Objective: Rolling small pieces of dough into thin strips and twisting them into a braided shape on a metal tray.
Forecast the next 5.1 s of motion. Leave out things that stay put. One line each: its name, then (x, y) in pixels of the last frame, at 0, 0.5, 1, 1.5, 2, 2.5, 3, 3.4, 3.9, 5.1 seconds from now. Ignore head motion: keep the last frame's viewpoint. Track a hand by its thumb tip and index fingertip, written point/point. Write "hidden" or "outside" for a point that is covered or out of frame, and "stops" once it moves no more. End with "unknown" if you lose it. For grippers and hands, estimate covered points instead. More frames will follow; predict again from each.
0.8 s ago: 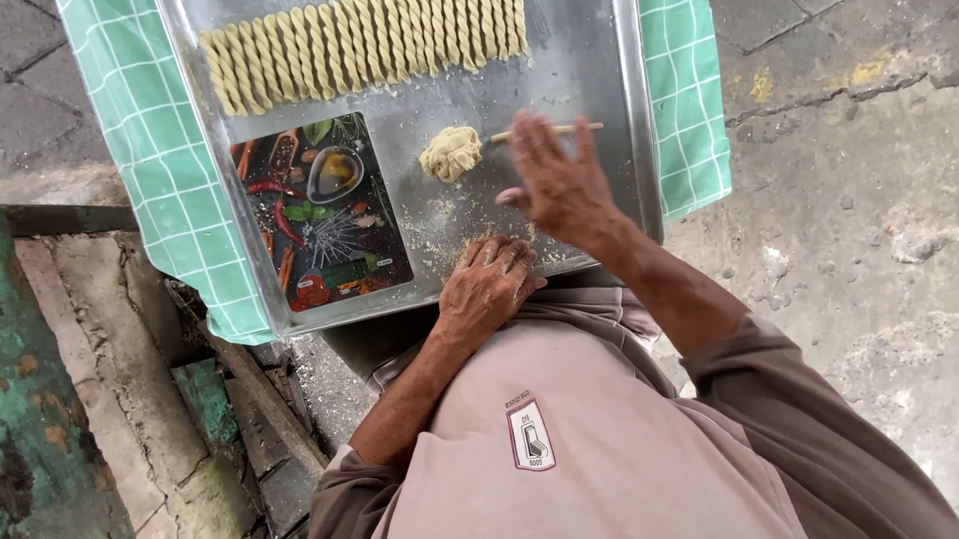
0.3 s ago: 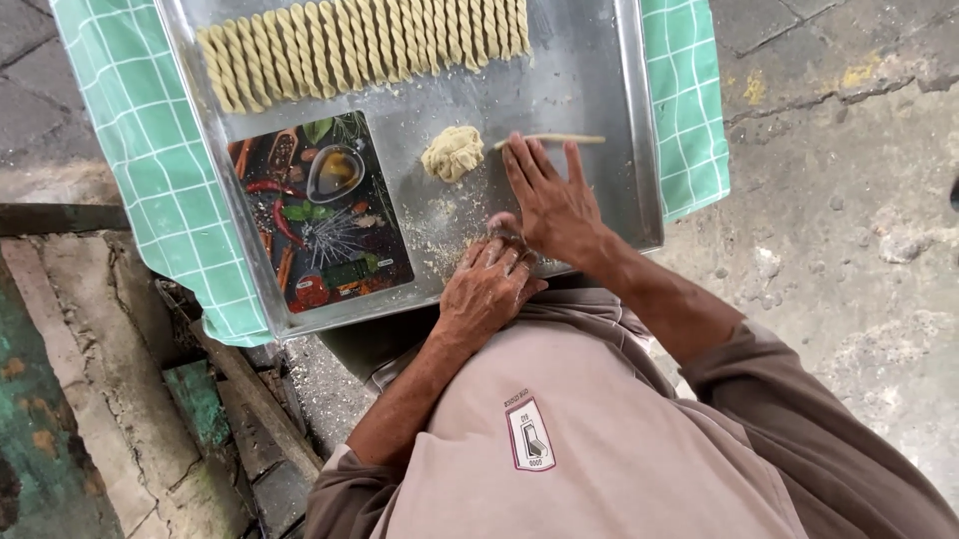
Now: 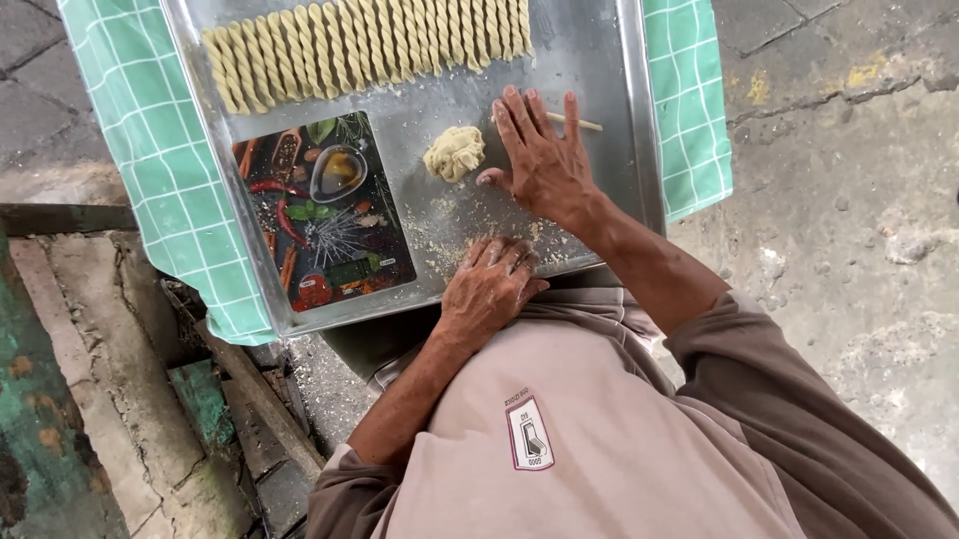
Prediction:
thin strip of dough: (548, 117) (554, 138) (560, 118) (561, 132) (562, 155) (528, 177) (519, 205) (511, 225) (511, 228) (513, 235)
left hand: (541, 281)/(533, 258) (543, 283)/(533, 258) (546, 282)/(533, 254) (543, 281)/(535, 259) (546, 281)/(535, 256) (519, 252)/(526, 236) (504, 229)/(519, 212) (504, 236)/(503, 214) (497, 241)/(509, 215) (495, 234)/(499, 221)
right hand: (477, 177)/(498, 106) (534, 210)/(564, 149) (488, 190)/(502, 116) (487, 188)/(507, 123) (548, 173)/(549, 143) (541, 166)/(527, 157) (539, 186)/(519, 180) (519, 210)/(511, 200) (511, 214)/(507, 203) (523, 234)/(526, 230)

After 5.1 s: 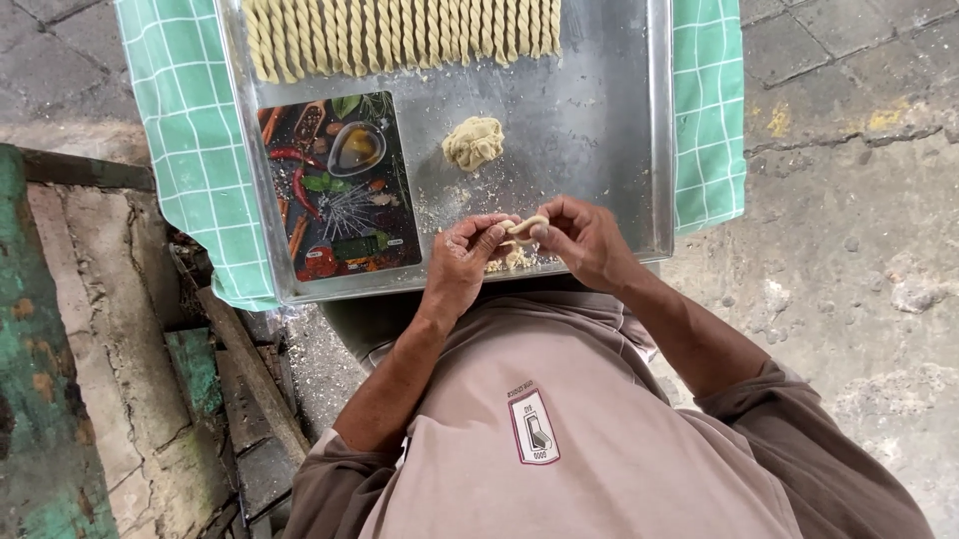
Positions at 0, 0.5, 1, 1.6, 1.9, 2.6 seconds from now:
right hand: (531, 228)/(534, 225) (528, 243)/(531, 217) (541, 230)/(545, 220) (544, 237)/(554, 223) (538, 238)/(543, 228) (541, 244)/(539, 231)

